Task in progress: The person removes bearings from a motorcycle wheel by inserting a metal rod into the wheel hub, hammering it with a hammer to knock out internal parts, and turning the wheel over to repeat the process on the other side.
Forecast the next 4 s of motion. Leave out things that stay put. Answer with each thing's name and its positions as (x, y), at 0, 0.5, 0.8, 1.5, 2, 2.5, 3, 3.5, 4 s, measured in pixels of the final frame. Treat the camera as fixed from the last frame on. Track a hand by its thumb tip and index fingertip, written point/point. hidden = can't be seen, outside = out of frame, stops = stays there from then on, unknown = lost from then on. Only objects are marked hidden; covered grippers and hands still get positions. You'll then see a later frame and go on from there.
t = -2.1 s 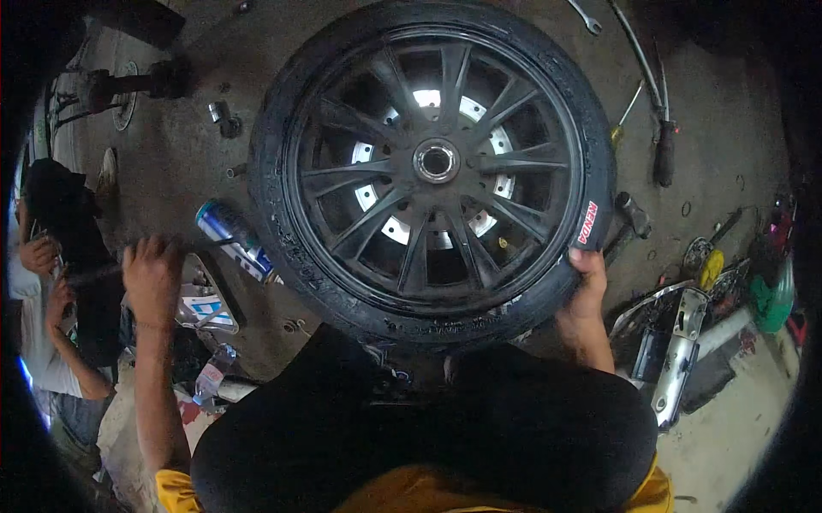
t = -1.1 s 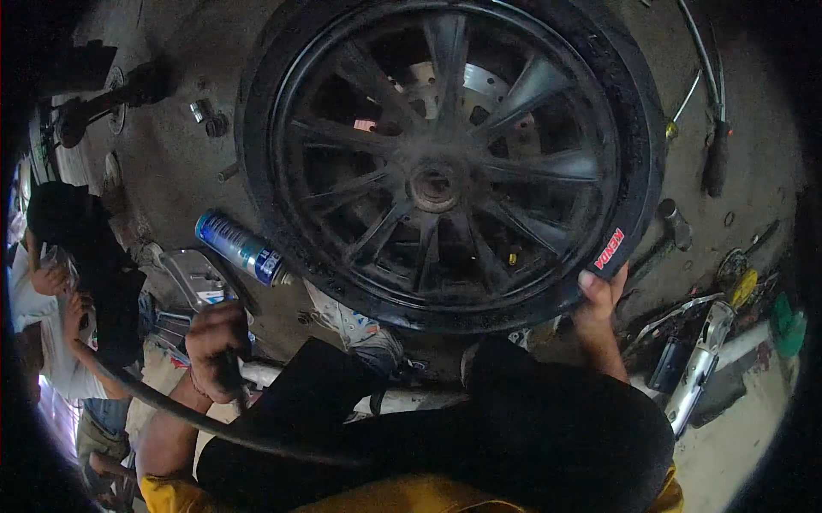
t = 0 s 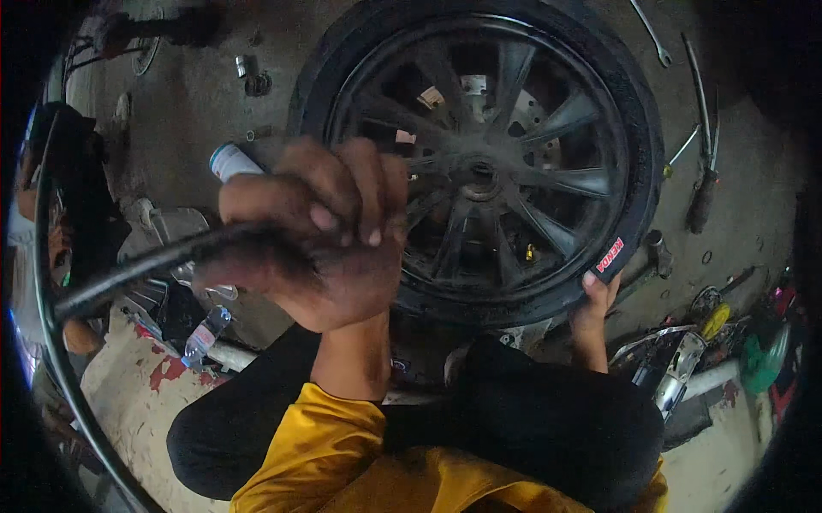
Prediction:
T-shaped metal rod: (218, 244) (316, 140) (382, 198) (399, 161) (502, 114) (537, 134) (542, 133) (399, 71) (475, 95)
ball-peen hammer: (645, 269) (645, 269) (645, 269) (645, 269) (660, 278) hidden hidden (685, 266) (738, 294)
left hand: (198, 279)/(321, 228) (302, 188)/(428, 163) (421, 210)/(466, 184) (407, 168)/(457, 151) (514, 130)/(513, 102) (536, 134)/(520, 122) (529, 148)/(532, 139) (416, 98)/(479, 76) (492, 111)/(489, 86)
right hand: (590, 276)/(609, 235) (587, 274)/(610, 229) (584, 269)/(611, 224) (613, 271)/(643, 266) (645, 297)/(671, 285) unknown

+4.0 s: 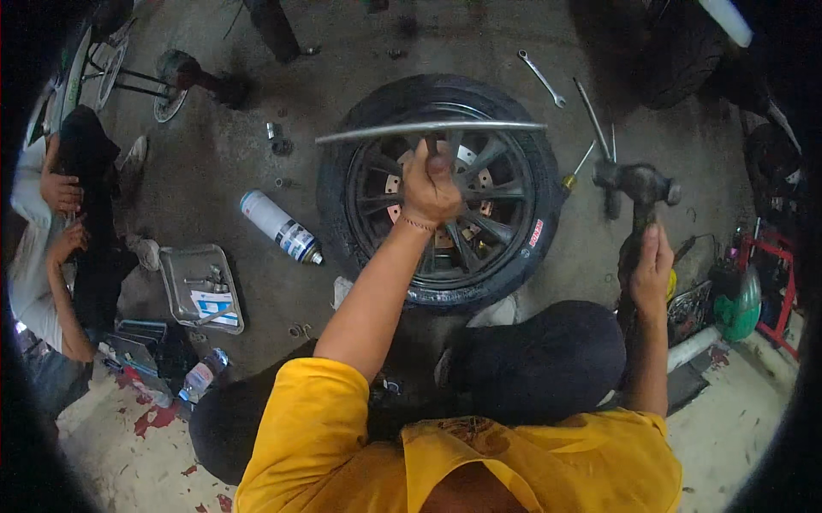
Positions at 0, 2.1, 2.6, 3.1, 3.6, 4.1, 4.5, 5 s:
black motorcycle wheel with tire: (437, 195) (437, 195) (437, 195) (437, 195) (435, 188) (464, 174) (465, 118) (441, 76)
T-shaped metal rod: (433, 147) (465, 132) (430, 120) (307, 168) (319, 275) (275, 184) (254, 83) (97, 76)
ball-peen hammer: (640, 224) (795, 212) (692, 209) (566, 271) (575, 268) stops
left hand: (442, 153)/(440, 143) (483, 139)/(477, 136) (431, 134)/(433, 129) (349, 179)/(324, 195) (331, 297)/(332, 251) (315, 253)/(319, 141) (331, 170)/(300, 48) (226, 53)/outside

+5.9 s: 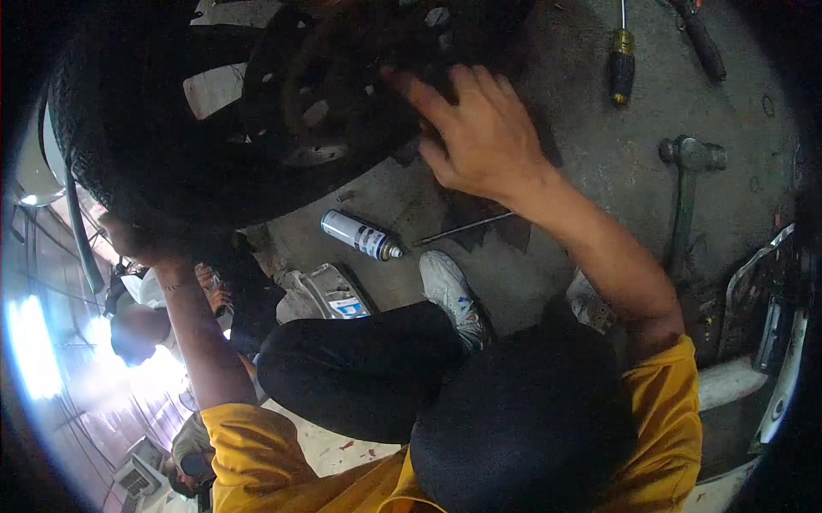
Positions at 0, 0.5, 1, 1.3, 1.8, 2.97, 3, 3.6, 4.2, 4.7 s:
black motorcycle wheel with tire: (295, 77) (303, 75) (416, 103) (425, 191) (433, 193) (461, 166) stops
T-shaped metal rod: (85, 237) (93, 238) (211, 210) (264, 238) (315, 215) (315, 215) (315, 215) (266, 124) (358, 95) (438, 152)
ball-peen hammer: (686, 190) (686, 190) (686, 190) (686, 190) (686, 190) (686, 190) (686, 190) (687, 195) (701, 198) (697, 190)
left hand: (141, 190)/(124, 192) (162, 187)/(141, 182) (181, 228)/(190, 176) (231, 252)/(241, 210) (281, 222)/(325, 204) (317, 214)/(339, 221) (304, 219)/(331, 224) (201, 182)/(260, 153) (313, 146)/(361, 125) (408, 178)/(439, 150)
right hand: (436, 129)/(403, 75) (433, 126)/(395, 70) (713, 87)/(623, 85) (670, 139)/(609, 148) (666, 149)/(626, 146) (650, 174)/(645, 142) (651, 176)/(646, 144) (687, 192)/(704, 179) (690, 224)/(717, 225) (694, 208)/(716, 210)

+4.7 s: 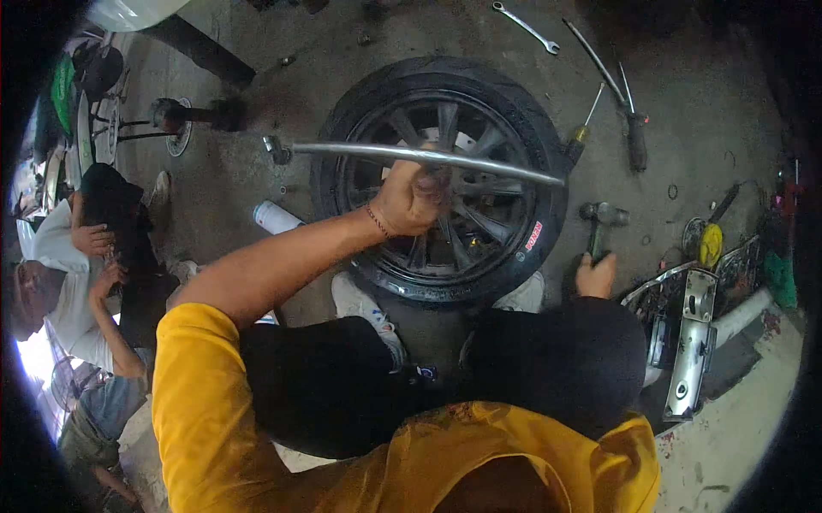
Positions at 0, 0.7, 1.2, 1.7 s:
T-shaped metal rod: (432, 171) (465, 144) (465, 137) (497, 142)
ball-peen hammer: (597, 237) (585, 104) (756, 152) hidden
left hand: (444, 183)/(447, 169) (457, 148)/(453, 146) (456, 141)/(451, 145) (482, 143)/(485, 137)
right hand: (591, 250)/(608, 253) (583, 129)/(585, 101) (774, 148)/(734, 143) unknown

